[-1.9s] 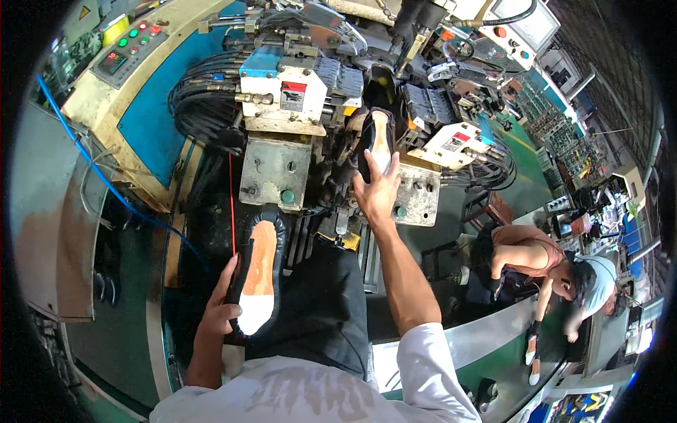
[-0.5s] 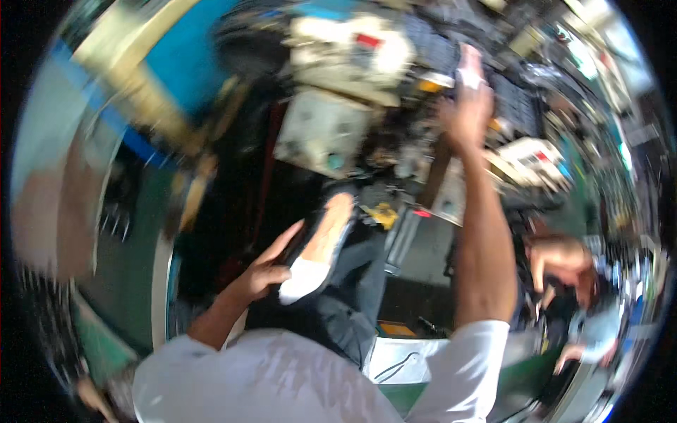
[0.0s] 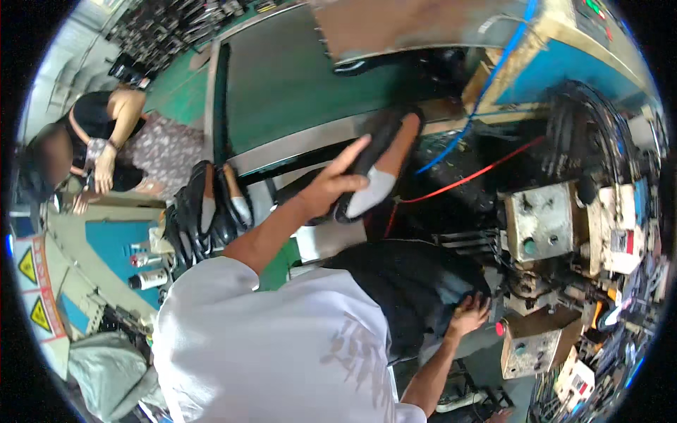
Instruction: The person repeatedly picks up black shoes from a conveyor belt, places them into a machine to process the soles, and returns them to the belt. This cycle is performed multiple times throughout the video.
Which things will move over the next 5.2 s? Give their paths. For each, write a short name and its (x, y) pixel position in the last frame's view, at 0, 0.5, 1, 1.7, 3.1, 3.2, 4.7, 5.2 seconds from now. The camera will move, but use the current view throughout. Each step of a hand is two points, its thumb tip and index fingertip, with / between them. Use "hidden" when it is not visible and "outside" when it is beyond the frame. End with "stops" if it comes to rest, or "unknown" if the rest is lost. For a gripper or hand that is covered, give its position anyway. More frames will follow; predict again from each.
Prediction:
black shoe with tan and white sole: (381, 164) (247, 163) hidden hidden hidden hidden hidden (257, 172)
black shoe with tan and white sole: (610, 315) (610, 315) (610, 315) (610, 315) (610, 315) (610, 315) (563, 341) (448, 319)
left hand: (364, 185)/(367, 139) (249, 165)/(236, 149) (383, 178)/(398, 171) (455, 309)/(458, 316) (459, 316)/(458, 318) (459, 315)/(458, 319) (572, 343)/(575, 336) (445, 328)/(475, 300)
right hand: (469, 298)/(482, 294) (471, 319)/(477, 316) (356, 381)/(348, 384) (312, 311)/(298, 317) (318, 281)/(307, 268) (319, 279)/(306, 266) (470, 380)/(476, 376) (478, 341)/(482, 325)

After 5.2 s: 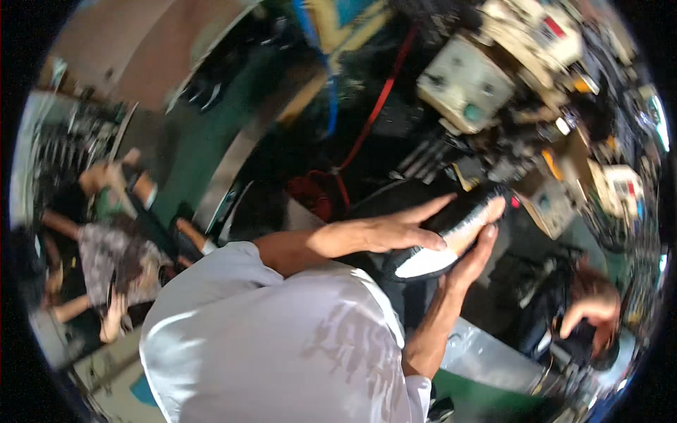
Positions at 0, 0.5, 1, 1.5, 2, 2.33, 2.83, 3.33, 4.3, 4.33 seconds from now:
black shoe with tan and white sole: (446, 235) (266, 178) (174, 245) (189, 270) hidden hidden hidden hidden hidden hidden
black shoe with tan and white sole: (419, 401) (419, 401) (419, 401) (419, 401) (419, 401) (419, 401) (409, 394) (416, 372) (452, 289) (451, 289)
left hand: (445, 247)/(456, 198) (273, 193)/(251, 154) (176, 244)/(159, 240) (181, 243)/(170, 250) (442, 246)/(454, 236) (436, 303)/(441, 303) (449, 299)/(455, 299) (461, 325)/(471, 325) (486, 261)/(492, 253) (484, 265)/(489, 252)
right hand: (493, 230)/(486, 212) (444, 211)/(440, 201) (444, 210)/(438, 205) (448, 208)/(443, 203) (496, 299)/(496, 293) (400, 407)/(406, 410) (403, 399)/(414, 403) (416, 385)/(417, 373) (485, 287)/(488, 271) (486, 289)/(485, 271)

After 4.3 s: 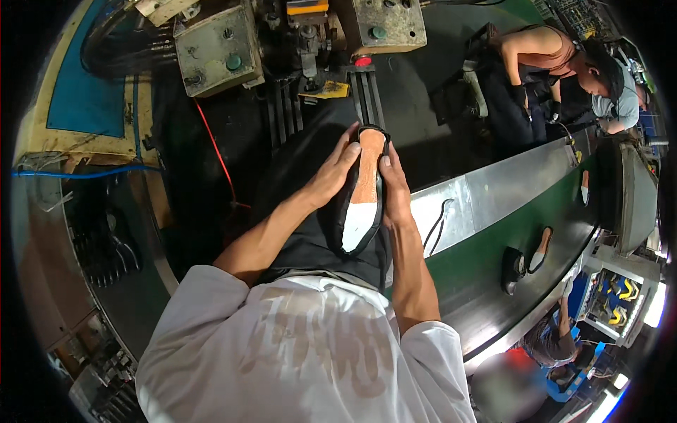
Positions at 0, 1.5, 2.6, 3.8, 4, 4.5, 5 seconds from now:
black shoe with tan and white sole: (362, 190) outside outside outside stops
left hand: (356, 143)/(359, 126) (143, 29)/(137, 23) (150, 27)/(147, 16) (142, 38)/(140, 25) (151, 26)/(150, 13) (178, 32)/(168, 22) (234, 94)/(243, 86)
right hand: (388, 156)/(382, 141) (326, 36)/outside (290, 6)/outside outside (391, 116)/(396, 92) (438, 350)/(444, 355) (494, 282)/(511, 276)

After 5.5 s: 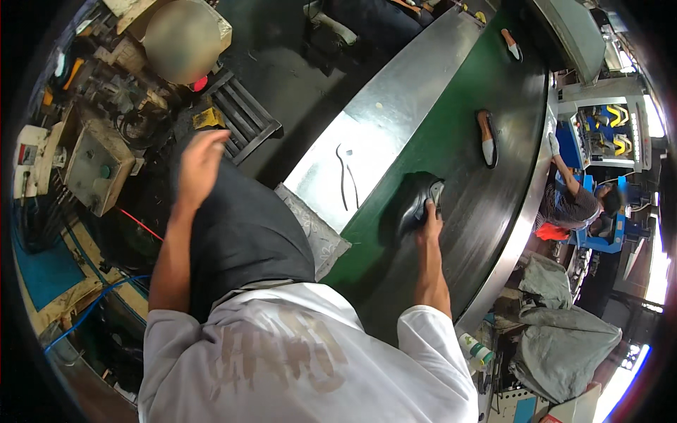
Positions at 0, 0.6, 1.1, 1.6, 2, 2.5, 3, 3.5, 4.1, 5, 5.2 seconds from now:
black shoe with tan and white sole: (60, 66) (188, 215) (186, 215) (194, 213) (172, 206) (164, 198) (144, 161) (72, 71) (73, 87) (59, 63) hidden
black shoe with tan and white sole: (419, 205) hidden hidden hidden hidden (89, 82) (89, 82) (60, 140) (126, 275) (118, 199) (111, 192)
left hand: (219, 145)/(226, 133) (173, 162)/(174, 145) (163, 178)/(179, 154) (198, 178)/(181, 161) (186, 170)/(173, 161) (169, 166)/(172, 161) (103, 139)/(103, 132) (52, 168)/(58, 141) (123, 300)/(121, 274) (107, 221)/(117, 196) (101, 216)/(110, 191)
right hand: (431, 201)/(429, 199) (208, 160)/(210, 142) (200, 166)/(202, 149) (208, 165)/(213, 150) (232, 240)/(197, 217) (238, 233)/(205, 219) (225, 207)/(202, 183) (101, 97)/(81, 80) (92, 118)/(78, 94) (68, 86)/(59, 67) unknown

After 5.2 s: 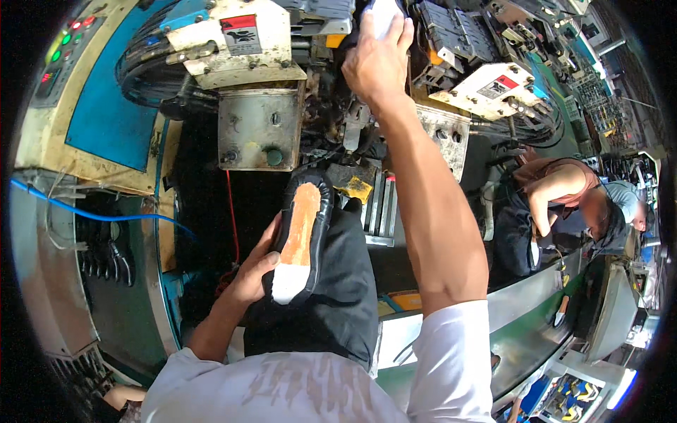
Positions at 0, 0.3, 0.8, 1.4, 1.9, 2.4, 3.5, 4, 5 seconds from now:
black shoe with tan and white sole: (383, 21) (382, 36) stops
black shoe with tan and white sole: (301, 237) (294, 246) (224, 304) (191, 385) (204, 392) hidden hidden hidden hidden
black shoe with tan and white sole: (483, 373) (483, 373) (483, 373) (483, 373) (483, 373) (483, 373) (464, 368) (429, 377) (363, 329)
left hand: (280, 255)/(288, 214) (279, 270)/(276, 218) (235, 325)/(203, 291) (189, 379)/(178, 384) (169, 370)/(168, 370) (392, 310)/(403, 294) (315, 248)/(319, 242) (360, 277)/(365, 273) (367, 269)/(376, 262)
right hand: (356, 43)/(375, 9) (356, 120)/(363, 88) (295, 252)/(294, 236) (320, 240)/(315, 232) (320, 247)/(315, 240) (453, 304)/(454, 297) (451, 381)/(457, 383) (413, 374)/(417, 384) (356, 321)/(378, 301)

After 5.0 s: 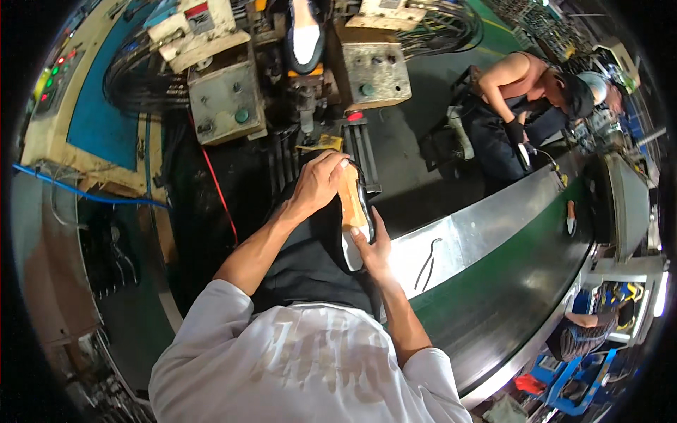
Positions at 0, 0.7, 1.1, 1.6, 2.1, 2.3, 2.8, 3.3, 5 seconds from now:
black shoe with tan and white sole: (305, 32) (305, 32) (305, 32) (305, 32) (305, 32) (300, 26) (220, 132) (213, 239) (187, 261)
black shoe with tan and white sole: (354, 215) (412, 225) (422, 223) (361, 194) (380, 112) outside outside outside hidden
left hand: (341, 165)/(347, 157) (338, 171)/(344, 167) (350, 178)/(353, 166) (341, 187)/(331, 171) (282, 51)/(284, 53) (302, 25)/(302, 23) (204, 151)/(217, 128) (203, 249)/(204, 223) (195, 268)/(176, 263)
right hand: (353, 228)/(370, 209) (341, 193)/(355, 170) (353, 194)/(366, 176) (345, 237)/(361, 203) (378, 210)/(386, 178) (368, 137)/(368, 96) (302, 63)/(297, 32) (299, 69)/(300, 37) (299, 165)/(298, 155)

